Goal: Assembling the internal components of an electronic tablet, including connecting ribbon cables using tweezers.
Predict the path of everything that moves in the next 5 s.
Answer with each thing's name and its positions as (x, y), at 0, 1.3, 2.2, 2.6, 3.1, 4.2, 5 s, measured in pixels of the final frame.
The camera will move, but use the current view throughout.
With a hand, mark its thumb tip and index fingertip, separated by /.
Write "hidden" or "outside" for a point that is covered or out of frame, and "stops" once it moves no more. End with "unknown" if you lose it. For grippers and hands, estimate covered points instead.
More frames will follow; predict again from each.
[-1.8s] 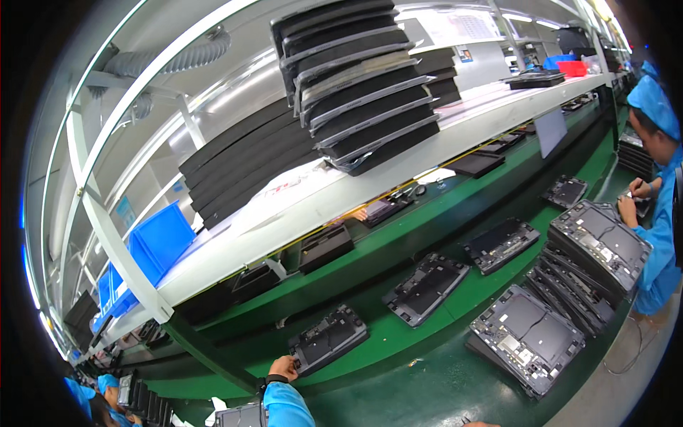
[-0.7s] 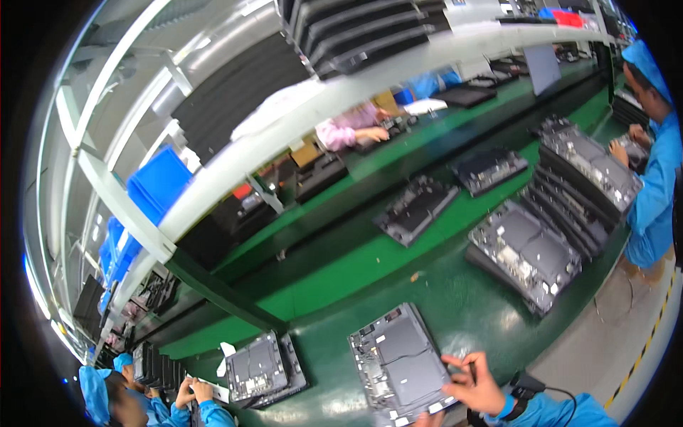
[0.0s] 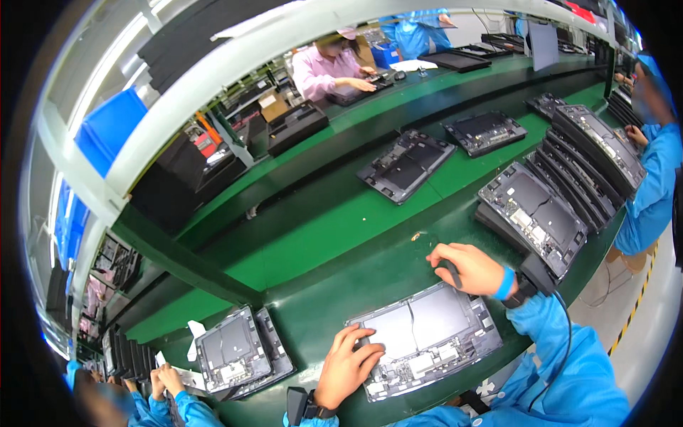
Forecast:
open tablet chassis on black pad: (422, 339) (413, 326) stops
black tweezers: (452, 273) (449, 350) (435, 366) (435, 362) (429, 366) (425, 365) (436, 358)
left hand: (380, 357)/(383, 345) (394, 368)/(393, 359) (391, 379)/(395, 368) (392, 383)/(393, 369) (384, 388)/(386, 375) (383, 389)/(388, 376) (384, 387)/(383, 374)
right hand: (442, 272)/(437, 264) (430, 364)/(422, 350) (414, 367)/(413, 358) (413, 368)/(409, 359) (408, 373)/(404, 365) (402, 371)/(399, 365) (415, 366)/(412, 358)

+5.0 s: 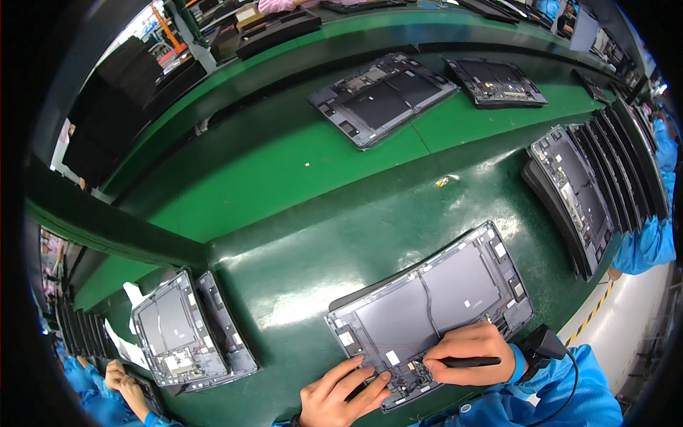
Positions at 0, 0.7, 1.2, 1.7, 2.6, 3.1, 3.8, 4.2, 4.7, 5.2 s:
black tweezers: (463, 362) (468, 365) (469, 360) (408, 365) (408, 322) (404, 326) (397, 355) (406, 366) (411, 363) (421, 318)
left hand: (383, 388)/(387, 376) (385, 389)/(382, 382) (376, 394)/(379, 382) (350, 357)/(354, 339) (354, 353)/(353, 333) (358, 355)/(357, 338) (360, 357)/(356, 336) (372, 361)/(360, 335) (371, 360)/(371, 340) (370, 360)/(360, 338)
right hand: (434, 369)/(431, 360) (435, 366)/(436, 360) (433, 368)/(431, 359) (389, 371)/(379, 356) (373, 337)/(371, 329) (375, 338)/(375, 329) (378, 336)/(360, 314) (413, 343)/(380, 328) (399, 337)/(393, 322) (391, 345)/(382, 325)

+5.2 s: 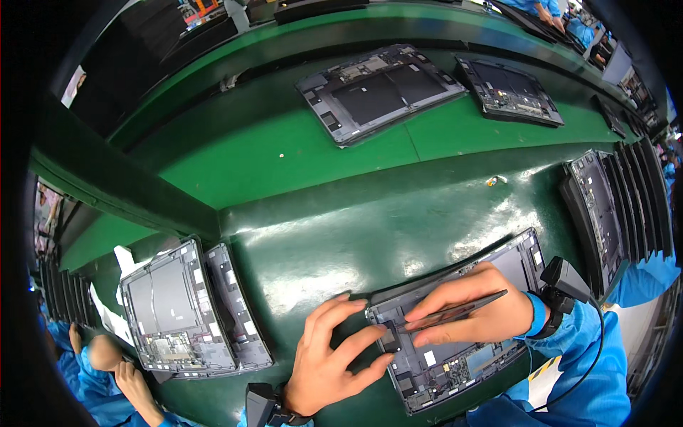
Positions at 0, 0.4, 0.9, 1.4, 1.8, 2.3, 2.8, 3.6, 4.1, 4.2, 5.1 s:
black tweezers: (455, 313) (448, 312) (456, 320) (454, 362) (470, 361) (447, 301) (455, 315) (471, 354) (468, 356) (468, 355) (453, 296)
left hand: (385, 354)/(382, 330) (385, 357)/(388, 333) (384, 355)/(398, 334) (386, 352)/(400, 330) (383, 352)/(400, 329) (388, 354)/(393, 334) (386, 351)/(392, 334) (384, 352)/(395, 333) (383, 354)/(404, 334) stops
right hand: (421, 340)/(413, 318) (413, 331)/(412, 322) (417, 330)/(420, 323) (420, 346)/(431, 342) (433, 366)/(435, 355) (414, 323)/(419, 318) (421, 330)/(426, 324) (435, 354)/(439, 348) (434, 365)/(436, 356) (434, 365)/(435, 357) (417, 317)/(421, 314)

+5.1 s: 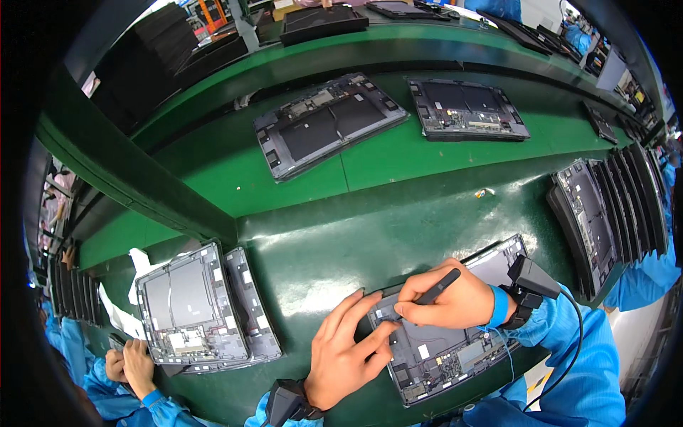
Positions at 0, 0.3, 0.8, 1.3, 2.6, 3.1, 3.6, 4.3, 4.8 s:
black tweezers: (432, 292) (432, 301) (434, 306) (445, 325) (455, 358) (459, 357) (455, 354) (479, 355) (488, 357)
left hand: (378, 342)/(392, 324) (379, 342)/(392, 327) (377, 344)/(388, 330) (379, 344)/(389, 331) (396, 364)/(410, 345) (399, 364)/(415, 347) (390, 363)/(411, 349) (417, 366)/(428, 350) (426, 368)/(436, 351)
right hand: (401, 310)/(406, 309) (401, 318)/(405, 313) (405, 319)/(407, 315) (414, 332)/(415, 326) (429, 365)/(436, 358) (434, 369)/(437, 363) (428, 367)/(429, 363) (450, 365)/(446, 356) (460, 369)/(464, 362)

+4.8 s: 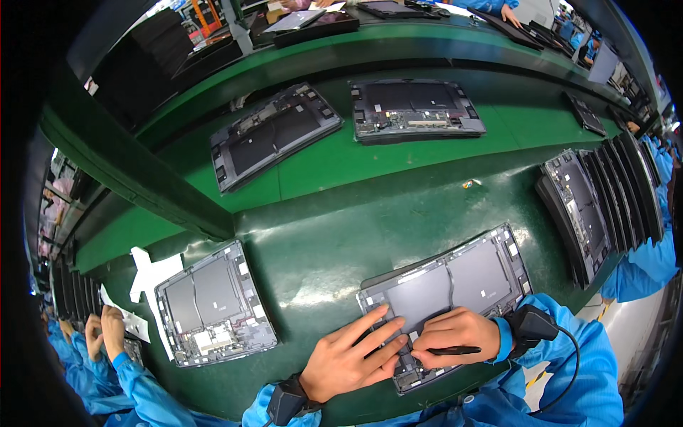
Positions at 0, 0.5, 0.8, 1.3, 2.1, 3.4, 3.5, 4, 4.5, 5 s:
black tweezers: (448, 350) (460, 339) (484, 329) (481, 339) (475, 294) (485, 328) (483, 318) (491, 293) (511, 331) (525, 328)
left hand: (392, 356)/(399, 341) (399, 363)/(406, 350) (398, 363)/(407, 353) (404, 363)/(412, 350) (398, 339)/(405, 323) (418, 330)/(432, 306) (420, 330)/(432, 306) (430, 328)/(439, 303) (436, 326)/(446, 302) (444, 324)/(456, 298)
right hand: (420, 359)/(424, 353) (435, 350)/(438, 343) (453, 341)/(456, 337) (455, 345)/(458, 338) (446, 314)/(445, 305) (464, 333)/(457, 322) (463, 331)/(456, 320) (470, 312)/(461, 302) (493, 326)/(473, 324) (501, 327)/(484, 325)

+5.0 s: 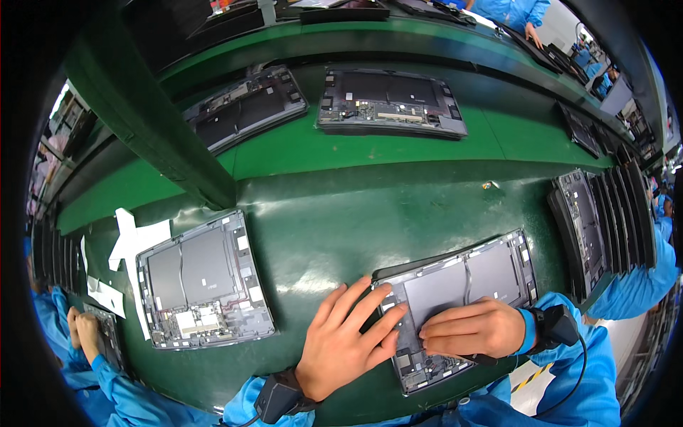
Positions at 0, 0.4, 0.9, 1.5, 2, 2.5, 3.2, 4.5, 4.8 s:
black tweezers: (474, 358) (467, 354) (468, 354) (473, 356) (488, 331) (461, 291) (473, 322) (505, 329) (495, 340)
left hand: (387, 333)/(402, 310) (397, 349)/(417, 324) (407, 351)/(421, 330) (413, 359)/(425, 332) (399, 335)/(414, 309) (403, 324)/(414, 308) (406, 322)/(419, 305) (419, 329)/(434, 309) (430, 342)/(449, 321)
right hand: (448, 350)/(427, 345) (435, 350)/(433, 341) (438, 354)/(439, 345) (442, 356)/(444, 346) (452, 339)/(453, 328) (435, 304)/(431, 296) (445, 315)/(448, 308) (476, 335)/(478, 323) (473, 344)/(474, 335)

